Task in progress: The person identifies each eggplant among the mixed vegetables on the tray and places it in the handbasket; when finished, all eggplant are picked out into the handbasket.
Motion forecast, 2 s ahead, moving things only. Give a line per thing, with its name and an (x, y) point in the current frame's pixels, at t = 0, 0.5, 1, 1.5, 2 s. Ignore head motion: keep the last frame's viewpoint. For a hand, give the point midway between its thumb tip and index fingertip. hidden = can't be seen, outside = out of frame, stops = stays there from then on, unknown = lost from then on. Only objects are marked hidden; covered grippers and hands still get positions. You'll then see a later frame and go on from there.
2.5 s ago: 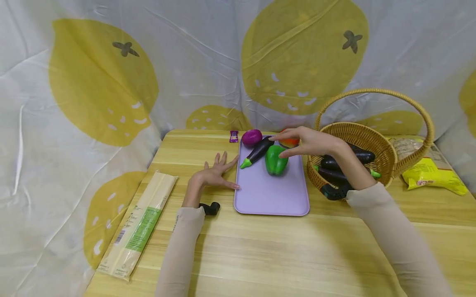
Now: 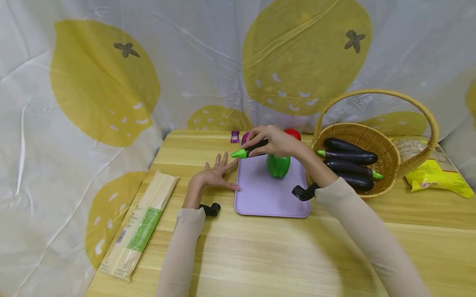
dark purple eggplant with green stem: (255, 148) (316, 144) (351, 149) (353, 157) (351, 159)
right hand: (242, 153) (295, 139) (330, 143) (331, 150) (326, 152)

